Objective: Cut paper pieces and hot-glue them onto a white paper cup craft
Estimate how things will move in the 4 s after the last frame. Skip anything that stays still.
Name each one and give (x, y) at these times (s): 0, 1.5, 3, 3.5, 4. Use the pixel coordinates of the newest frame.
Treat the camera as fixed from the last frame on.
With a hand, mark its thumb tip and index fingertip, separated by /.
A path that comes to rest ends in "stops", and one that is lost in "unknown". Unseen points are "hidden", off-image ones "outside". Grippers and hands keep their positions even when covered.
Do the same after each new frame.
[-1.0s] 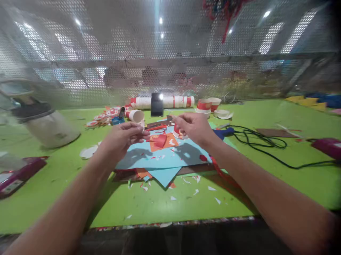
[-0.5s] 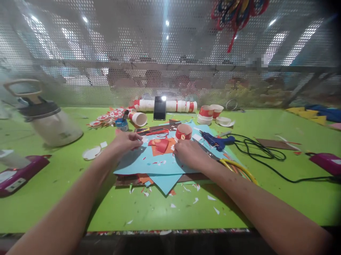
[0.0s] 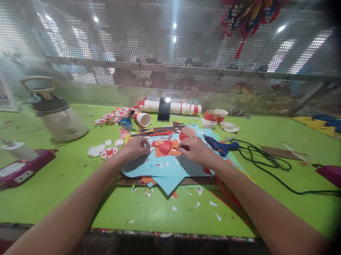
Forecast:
left hand: (150, 153)/(149, 149) (170, 152)/(167, 156) (171, 162)/(169, 164) (169, 146)/(169, 153) (170, 148)/(170, 154)
right hand: (181, 148)/(181, 155) (172, 151)/(174, 155) (175, 147)/(176, 152) (174, 150)/(172, 155) (176, 144)/(178, 152)

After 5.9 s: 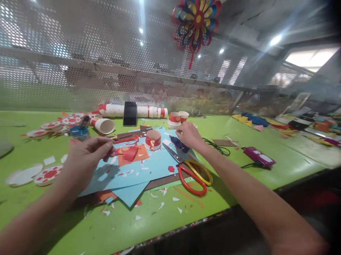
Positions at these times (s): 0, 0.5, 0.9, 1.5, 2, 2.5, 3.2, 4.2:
small yellow-and-red paper cutout: hidden hidden hidden hidden (152, 155) (144, 157) (152, 163) (154, 163)
left hand: (115, 145)/(114, 146) (116, 147)/(116, 147) (118, 147)/(118, 148) (131, 154)/(128, 159) (151, 159)/(155, 161) (146, 161)/(148, 151) (148, 165)/(146, 159) (156, 198)/(154, 207)
right hand: (178, 132)/(178, 134) (166, 134)/(167, 131) (165, 142)/(166, 139) (169, 136)/(172, 139) (159, 161)/(154, 163) (163, 159)/(157, 153) (154, 160)/(160, 167) (174, 145)/(177, 151)

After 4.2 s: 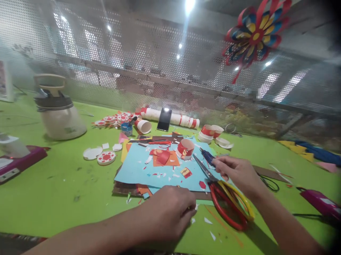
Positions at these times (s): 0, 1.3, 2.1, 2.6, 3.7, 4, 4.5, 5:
left hand: (194, 211)/(190, 220) (190, 214)/(188, 217) (188, 181)/(185, 191) (187, 167)/(185, 168) (178, 160)/(176, 171) (181, 170)/(180, 179) (134, 144)/(135, 148) (118, 138)/(115, 137)
right hand: (213, 161)/(214, 167) (178, 131)/(179, 136) (193, 160)/(189, 164) (186, 168)/(186, 178) (181, 173)/(184, 180) (183, 162)/(190, 172) (187, 166)/(192, 177) (183, 174)/(184, 183)

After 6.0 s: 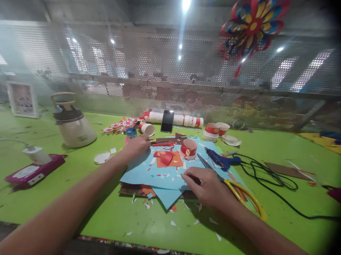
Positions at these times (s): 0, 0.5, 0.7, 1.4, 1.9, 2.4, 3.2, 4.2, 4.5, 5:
small yellow-and-red paper cutout: hidden (144, 139) (145, 138) (146, 141) (145, 143) (145, 150) hidden (145, 150) stops
left hand: (147, 147)/(147, 150) (147, 139)/(147, 142) (144, 136)/(142, 138) (146, 142)/(147, 138) (145, 143)/(147, 138) (142, 148)/(146, 145) (154, 154)/(153, 156) (162, 163)/(163, 163) (165, 162)/(163, 165) (169, 164)/(166, 162)
right hand: (184, 175)/(188, 185) (183, 176)/(188, 187) (183, 176)/(186, 186) (183, 176)/(187, 187) (183, 176)/(186, 187) (203, 157)/(203, 165) (228, 192)/(230, 189) (185, 168)/(184, 170) (190, 168)/(189, 173) (194, 168)/(191, 172)

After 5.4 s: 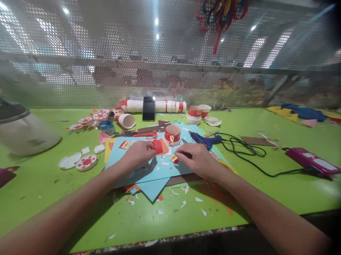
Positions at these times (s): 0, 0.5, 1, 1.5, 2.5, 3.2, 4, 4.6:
wide red paper strip: (158, 147) (162, 140) (175, 153) (171, 152) (159, 151) (143, 147) (139, 142) (134, 143)
scissors with red and yellow handles: (217, 162) (217, 162) (217, 162) (217, 162) (217, 162) (203, 160) (200, 167) (183, 166)
left hand: (152, 153)/(155, 154) (161, 144)/(157, 149) (167, 161)/(166, 165) (167, 159)/(164, 168) (164, 149)/(168, 152) (152, 148)/(155, 147) (145, 144)/(149, 144) (146, 145)/(149, 144)
right hand: (177, 154)/(176, 159) (180, 153)/(179, 160) (175, 150)/(177, 157) (174, 151)/(179, 160) (176, 149)/(177, 158) (220, 177)/(203, 158) (196, 183)/(193, 173) (180, 186)/(177, 172)

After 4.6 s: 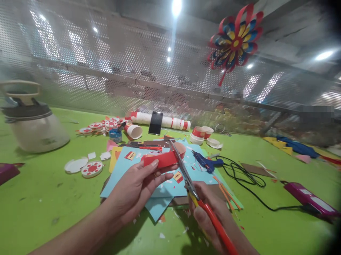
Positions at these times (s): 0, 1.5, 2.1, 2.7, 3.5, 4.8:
wide red paper strip: (160, 161) (159, 164) (158, 164) (158, 164) (153, 156) (157, 167)
scissors with red and yellow handles: (190, 186) (189, 191) (188, 192) (188, 193) (190, 198) (194, 204)
left hand: (162, 162)/(165, 161) (162, 163)/(164, 160) (162, 163)/(169, 159) (162, 163)/(168, 160) (155, 157)/(161, 153) (163, 171)/(165, 166)
right hand: (192, 207)/(185, 192) (194, 212)/(187, 191) (193, 214)/(186, 195) (189, 211)/(185, 197) (198, 216)/(185, 201) (190, 219)/(193, 194)

